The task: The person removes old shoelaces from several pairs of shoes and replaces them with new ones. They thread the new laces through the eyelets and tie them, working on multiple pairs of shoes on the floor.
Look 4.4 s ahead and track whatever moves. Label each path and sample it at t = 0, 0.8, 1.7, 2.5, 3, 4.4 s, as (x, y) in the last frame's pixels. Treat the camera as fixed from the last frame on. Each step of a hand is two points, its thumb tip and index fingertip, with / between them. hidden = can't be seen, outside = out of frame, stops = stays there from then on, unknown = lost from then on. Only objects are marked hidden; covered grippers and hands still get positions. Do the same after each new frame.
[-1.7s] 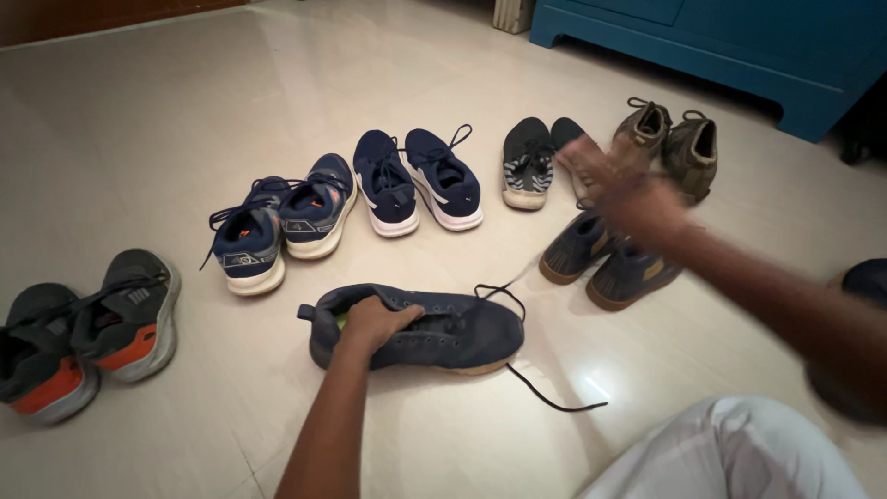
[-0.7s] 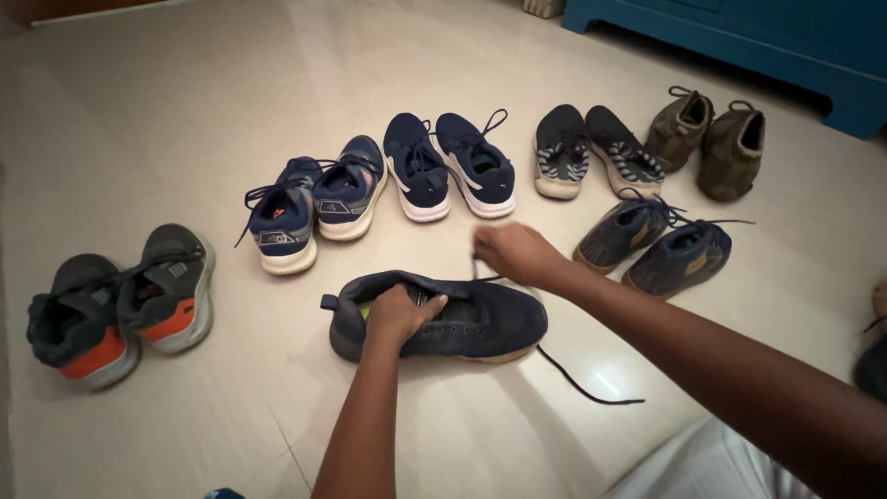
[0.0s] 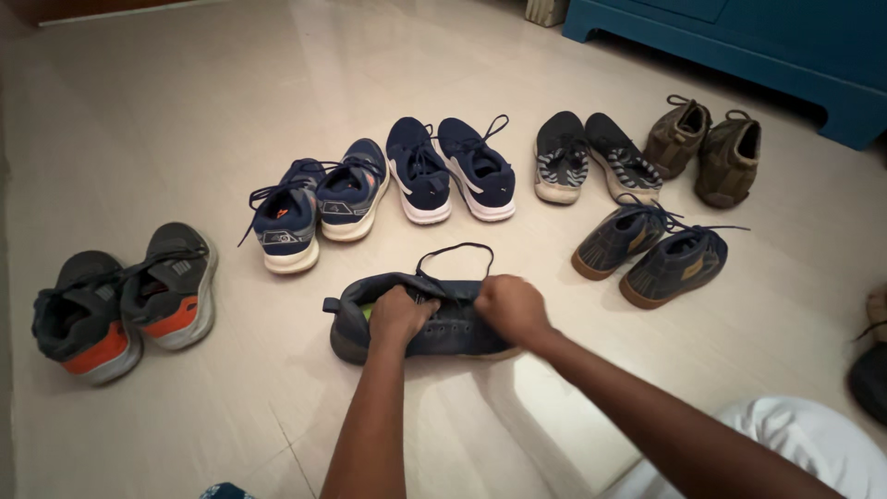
navy sneaker with green insole: (437, 322) (432, 316) (419, 316) (483, 319) (483, 319) (423, 275)
dark shoelace: (478, 263) (615, 220) (848, 247) (566, 184) (562, 163) (675, 194)
left hand: (439, 305)/(412, 301) (424, 306)/(401, 300) (409, 288)/(391, 299) (608, 194)/(561, 142) (429, 139)/(445, 176) (422, 300)/(390, 293)
right hand: (484, 297)/(487, 300) (766, 120)/(794, 133) (801, 155)/(778, 158) (576, 125)/(568, 149) (689, 159)/(675, 181) (692, 148)/(687, 165)

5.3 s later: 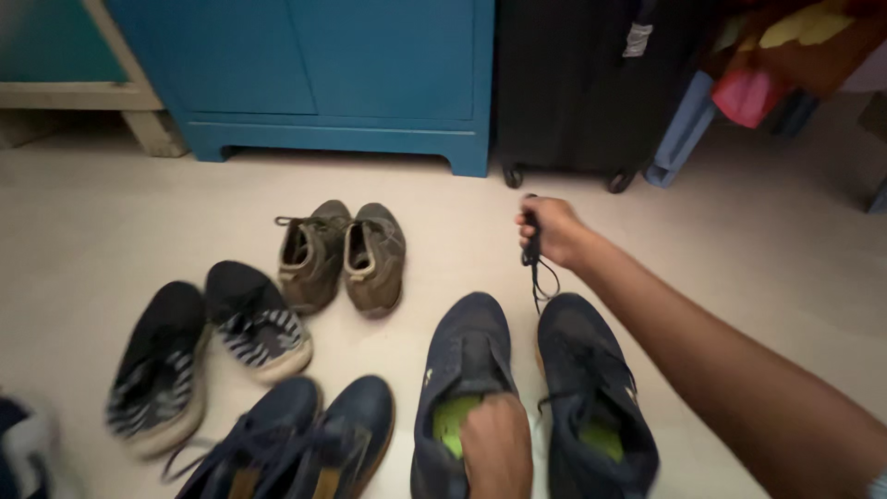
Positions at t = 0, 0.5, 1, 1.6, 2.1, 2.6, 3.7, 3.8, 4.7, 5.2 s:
dark shoelace: (534, 252) (474, 265) stops
navy sneaker with green insole: (593, 395) (593, 395) (593, 395) (592, 374) outside outside outside outside outside outside
dark shoelace: (585, 381) (585, 381) (585, 381) hidden hidden outside outside outside outside outside
left hand: (506, 411)/(506, 418) (519, 411)/(510, 408) (543, 438)/(508, 435) outside outside outside outside outside outside outside
right hand: (522, 204)/(523, 210) (481, 287)/(479, 263) (597, 369)/(560, 326) (602, 350)/(588, 305) outside outside outside outside outside outside

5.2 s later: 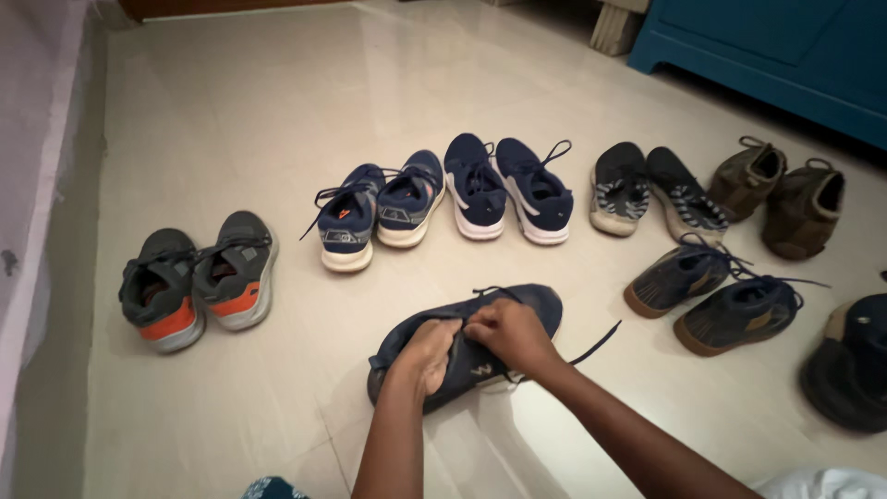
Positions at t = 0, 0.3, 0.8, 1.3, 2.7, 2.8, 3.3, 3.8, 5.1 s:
navy sneaker with green insole: (467, 349) (468, 351) (472, 351) (458, 337) (462, 345) (467, 350) (481, 365) (467, 358) (457, 346)
dark shoelace: (496, 333) (492, 334) (512, 337) (506, 340) (485, 341) (481, 345) (490, 318) (494, 330) (492, 330)
left hand: (457, 321)/(470, 327) (455, 314)/(459, 329) (448, 313)/(457, 324) (436, 305)/(448, 311) (443, 304)/(457, 320) (446, 306)/(461, 320) (457, 316)/(462, 331) (442, 316)/(444, 342) (447, 295)/(440, 318)
right hand: (469, 329)/(472, 325) (490, 320)/(484, 331) (574, 319)/(526, 338) (559, 360)/(563, 381) (472, 319)/(454, 316) (473, 326)/(465, 322) (492, 243)/(511, 236) (513, 316)/(498, 312) (502, 307)/(511, 305)

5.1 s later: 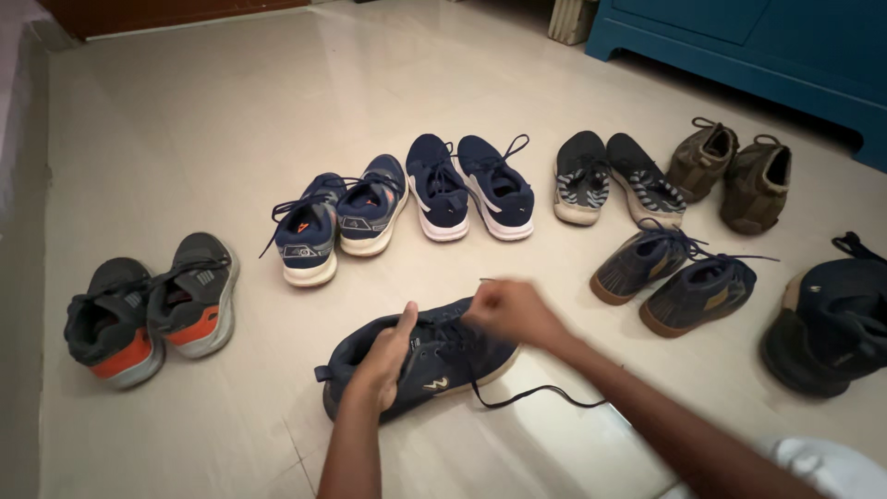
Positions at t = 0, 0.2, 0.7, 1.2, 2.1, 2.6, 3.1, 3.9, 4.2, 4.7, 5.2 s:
dark shoelace: (460, 340) (457, 345) (456, 338) (468, 341) (452, 316) (451, 302) (443, 305) (456, 311) (462, 322) (468, 310) (482, 308)
left hand: (413, 306)/(409, 328) (408, 307)/(411, 333) (412, 304)/(414, 335) (417, 301)/(406, 364) (406, 297)/(399, 353) (404, 300)/(401, 350) (407, 298)/(404, 342) (430, 322)/(431, 342) (422, 303)/(418, 327) (422, 299)/(421, 333) (426, 299)/(419, 336)
right hand: (469, 315)/(479, 312) (434, 336)/(454, 341) (453, 314)/(455, 327) (489, 335)/(501, 344) (504, 250)/(507, 275) (493, 246)/(526, 252) (486, 313)/(461, 278) (471, 249)/(474, 242) (532, 297)/(518, 255) (454, 331)/(456, 327) (462, 339)/(452, 356)

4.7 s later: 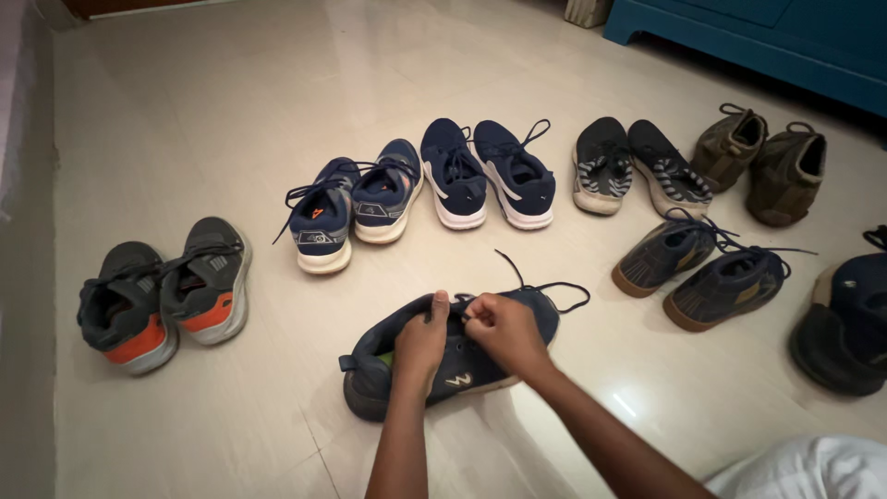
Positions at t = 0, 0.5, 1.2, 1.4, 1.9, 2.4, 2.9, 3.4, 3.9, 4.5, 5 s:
navy sneaker with green insole: (450, 353) (454, 356) (444, 347) (445, 351) (426, 343) (420, 345) (420, 349) (427, 347) (428, 347) (437, 345) (441, 350)
dark shoelace: (488, 302) (507, 301) (496, 319) (499, 318) (485, 328) (480, 324) (485, 307) (480, 313) (481, 308) (481, 348) (521, 365)
left hand: (441, 291)/(437, 326) (445, 291)/(436, 329) (435, 283)/(428, 329) (438, 288)/(428, 336) (412, 284)/(405, 332) (410, 288)/(395, 317) (414, 290)/(407, 322) (415, 286)/(404, 316) (422, 296)/(414, 313) (431, 293)/(412, 314) (440, 294)/(423, 327)
right hand: (474, 324)/(475, 319) (486, 333)/(475, 351) (551, 368)/(544, 388) (567, 315)/(551, 340) (593, 334)/(593, 355) (606, 303)/(595, 318) (448, 320)/(453, 320) (460, 298)/(451, 314) (446, 323)/(452, 330) (504, 404)/(508, 408) (572, 382)/(559, 405)

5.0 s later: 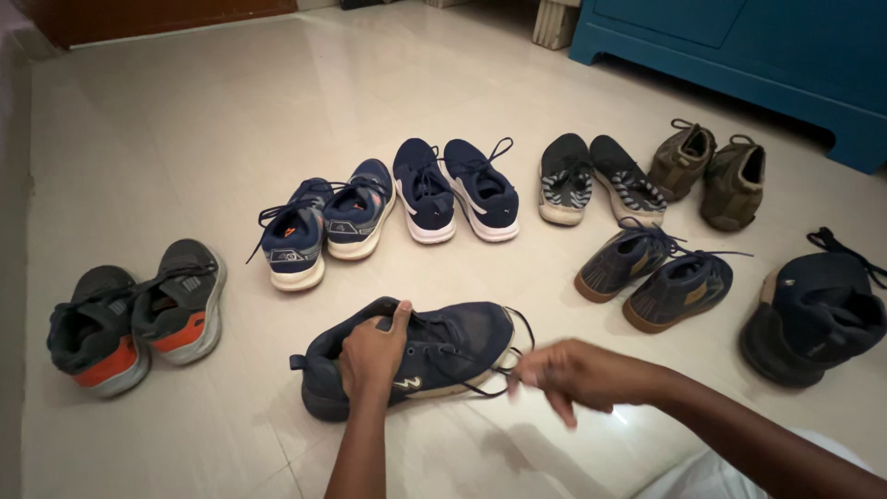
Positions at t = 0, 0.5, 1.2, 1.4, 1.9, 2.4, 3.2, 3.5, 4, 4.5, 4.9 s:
navy sneaker with green insole: (410, 355) (398, 350) (411, 356) (411, 362) (428, 345) (434, 352) (421, 360) (421, 356) (415, 345) (428, 342) (404, 343)
dark shoelace: (478, 363) (504, 361) (475, 300) (473, 298) (462, 264) (481, 262) (468, 288) (463, 288) (449, 280) (458, 291) (440, 288)
left hand: (407, 302)/(394, 334) (394, 294)/(376, 323) (424, 331)/(424, 327) (433, 336)/(420, 328) (445, 347)/(407, 313) (447, 361)/(404, 317) (422, 319)/(410, 332) (419, 309)/(405, 326) (400, 301)/(389, 315) (427, 307)/(412, 332) (396, 299)/(384, 320)
right hand: (523, 376)/(514, 400) (617, 424)/(632, 451) (441, 327)/(432, 326) (438, 333)/(435, 329) (451, 173)/(483, 153) (524, 142)/(540, 124) (448, 336)/(456, 330) (460, 337)/(462, 337) (443, 369)/(445, 370) (440, 370)/(436, 381) (456, 359)/(440, 367)

